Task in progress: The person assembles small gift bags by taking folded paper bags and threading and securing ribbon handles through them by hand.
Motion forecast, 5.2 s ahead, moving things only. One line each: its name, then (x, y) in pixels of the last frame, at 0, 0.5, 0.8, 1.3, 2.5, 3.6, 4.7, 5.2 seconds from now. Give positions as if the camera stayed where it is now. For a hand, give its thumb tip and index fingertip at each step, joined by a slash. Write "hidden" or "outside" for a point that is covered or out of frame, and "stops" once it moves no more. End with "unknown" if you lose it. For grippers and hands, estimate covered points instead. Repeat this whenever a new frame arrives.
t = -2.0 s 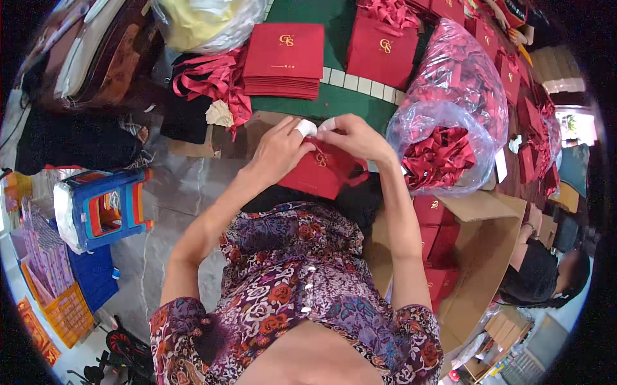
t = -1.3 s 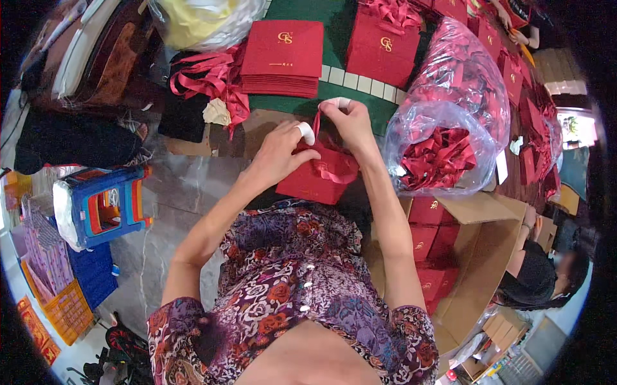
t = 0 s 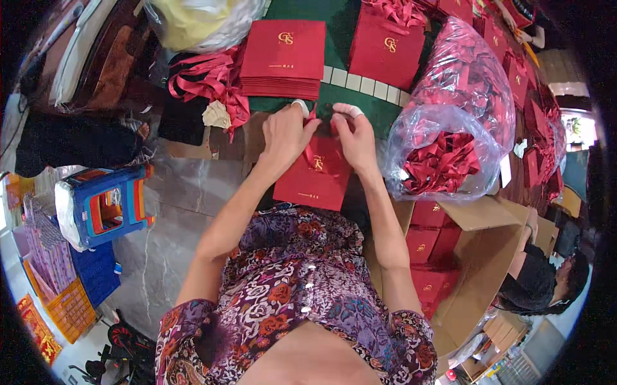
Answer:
red paper gift bag: (314, 173) (315, 172) (315, 173) (320, 165) (311, 161) (323, 167) stops
red satin ribbon handle: (316, 135) (326, 136) (327, 136) (342, 110) (331, 116) (327, 109) stops
left hand: (316, 124)/(302, 118) (321, 129)/(314, 124) (321, 130)/(316, 124) (306, 171)/(296, 131) (330, 181)/(334, 153) (316, 148)/(323, 131) (325, 154)/(333, 142) (327, 151)/(327, 139)
right hand: (336, 114)/(333, 113) (329, 116)/(324, 114) (329, 117)/(326, 118) (361, 90)/(353, 91) (407, 165)/(410, 160) (346, 153)/(345, 145) stops

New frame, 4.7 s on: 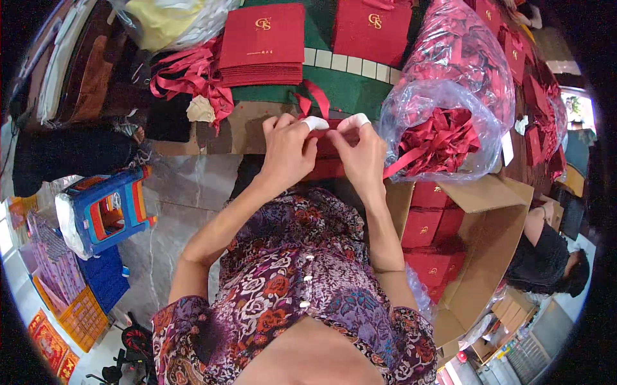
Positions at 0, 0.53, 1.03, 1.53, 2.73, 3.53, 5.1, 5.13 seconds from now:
red paper gift bag: (322, 154) (317, 155) (309, 152) (309, 155) (297, 135) (297, 135) (289, 148) (289, 148)
red satin ribbon handle: (314, 96) (312, 95) (315, 104) (312, 101) (304, 87) (304, 87) (305, 92) (305, 92)
red satin ribbon handle: (393, 168) (396, 167) (341, 166) (342, 168) (331, 134) (333, 139) (344, 126) (344, 126)
left hand: (316, 139)/(323, 126) (317, 136)/(316, 123) (316, 141)/(318, 136) (319, 143)/(319, 134) (318, 161)/(322, 145) (314, 167)/(315, 156) (276, 119)/(277, 103) (276, 119)/(276, 104)
right hand: (334, 134)/(341, 128) (334, 135)/(336, 126) (336, 133)/(334, 126) (329, 129)/(327, 125) (335, 113)/(331, 108) (334, 132)/(328, 127) (296, 123)/(302, 118) (296, 123)/(302, 118)

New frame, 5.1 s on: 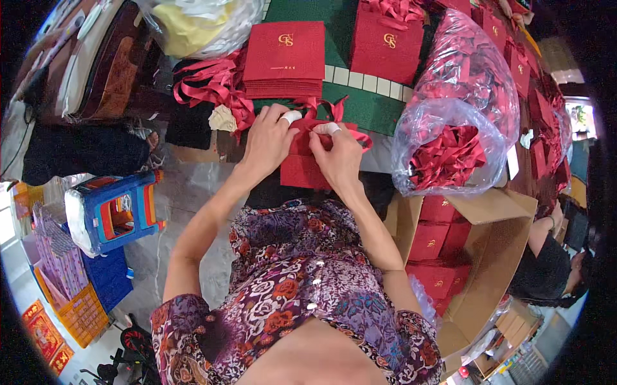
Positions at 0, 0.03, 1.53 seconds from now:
red paper gift bag: (307, 159) (307, 159) (330, 168)
red satin ribbon handle: (359, 140) (359, 140) (335, 133)
left hand: (294, 130)/(296, 115) (295, 130)/(295, 116) (326, 147)/(321, 133)
right hand: (314, 135)/(319, 130) (314, 135)/(319, 131) (331, 134)/(331, 135)

